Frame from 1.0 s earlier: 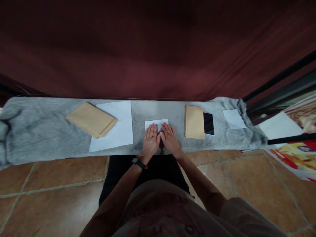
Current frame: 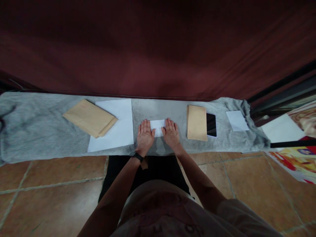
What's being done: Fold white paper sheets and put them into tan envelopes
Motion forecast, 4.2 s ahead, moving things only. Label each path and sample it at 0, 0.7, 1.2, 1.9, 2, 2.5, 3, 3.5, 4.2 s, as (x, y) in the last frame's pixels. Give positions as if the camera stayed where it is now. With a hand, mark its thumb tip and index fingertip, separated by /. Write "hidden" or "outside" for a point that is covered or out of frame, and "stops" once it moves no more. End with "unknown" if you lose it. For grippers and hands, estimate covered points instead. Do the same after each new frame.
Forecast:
left hand: (154, 130)/(148, 121) (151, 135)/(147, 125) (158, 143)/(156, 132) (157, 144)/(150, 133) (157, 144)/(150, 134) (158, 146)/(156, 135) (157, 146)/(152, 135) (159, 144)/(159, 134) (157, 142)/(151, 132)
right hand: (163, 129)/(166, 120) (170, 132)/(171, 123) (162, 141)/(163, 132) (167, 141)/(170, 132) (167, 141)/(170, 132) (164, 143)/(164, 134) (167, 143)/(168, 133) (163, 141)/(162, 133) (164, 140)/(167, 130)

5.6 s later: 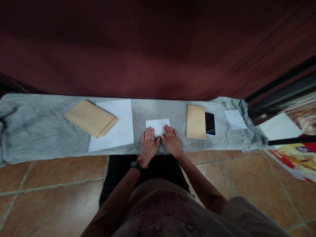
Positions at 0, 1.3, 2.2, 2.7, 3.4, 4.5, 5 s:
left hand: (158, 139)/(153, 129) (158, 137)/(156, 127) (156, 135)/(153, 127) (158, 135)/(157, 126) (155, 134)/(150, 125) (158, 131)/(156, 123) (156, 130)/(151, 122)
right hand: (162, 137)/(164, 128) (161, 135)/(161, 127) (163, 134)/(165, 126) (160, 134)/(160, 126) (163, 131)/(166, 123) (159, 130)/(158, 123) (160, 128)/(163, 120)

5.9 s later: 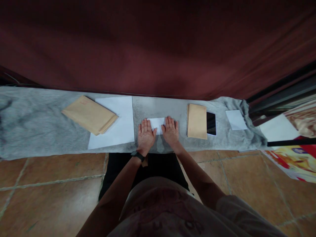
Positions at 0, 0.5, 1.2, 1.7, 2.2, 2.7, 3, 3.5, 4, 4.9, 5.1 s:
folded white paper sheet: (158, 126) (158, 126) (159, 126) (159, 127) (159, 127) (160, 127) (160, 127) (167, 121) (159, 126) stops
right hand: (162, 126)/(166, 118) (155, 129)/(156, 122) (161, 133)/(163, 124) (159, 136)/(162, 127) (159, 139)/(161, 129) (161, 139)/(165, 129) (161, 139)/(164, 129) (168, 126)/(162, 128) (171, 130)/(172, 129) (165, 141)/(163, 131) (165, 140)/(164, 130)

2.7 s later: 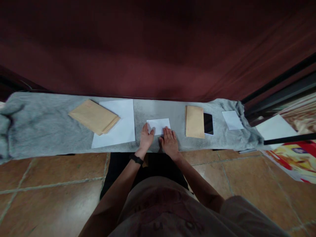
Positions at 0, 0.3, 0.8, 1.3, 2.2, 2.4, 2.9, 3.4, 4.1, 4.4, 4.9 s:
folded white paper sheet: (159, 127) (159, 127) (166, 121) (159, 126) stops
right hand: (161, 138)/(164, 129) (161, 138)/(164, 129) (167, 126)/(161, 127) (170, 129)/(171, 129) (164, 140)/(162, 131) (165, 139)/(163, 130) (164, 138)/(167, 129) (166, 139)/(166, 130) (166, 138)/(167, 130) (165, 138)/(167, 129) (158, 132)/(158, 126)

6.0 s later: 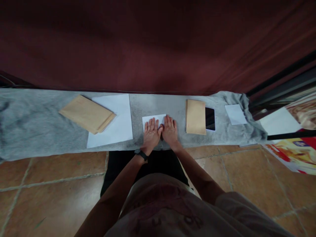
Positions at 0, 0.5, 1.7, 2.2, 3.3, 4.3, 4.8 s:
left hand: (160, 128)/(157, 121) (166, 125)/(163, 117) unknown
right hand: (162, 126)/(165, 118) (164, 127)/(163, 118) (161, 125)/(161, 117) (157, 126)/(156, 118) (161, 138)/(162, 128) (168, 139)/(167, 130) (168, 138)/(167, 130)

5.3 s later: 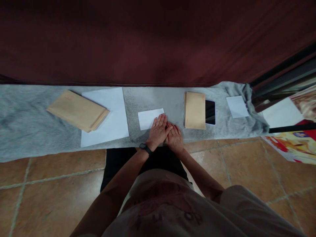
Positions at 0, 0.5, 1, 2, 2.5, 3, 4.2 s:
left hand: (170, 127)/(166, 117) (164, 120)/(157, 110) (155, 121)/(146, 112) (155, 135)/(150, 123) (158, 140)/(157, 128) stops
right hand: (166, 134)/(165, 125) (166, 134)/(165, 125) (166, 134)/(165, 125) (164, 132)/(162, 124) (158, 128)/(157, 118) (156, 121)/(156, 111) (159, 135)/(157, 125)

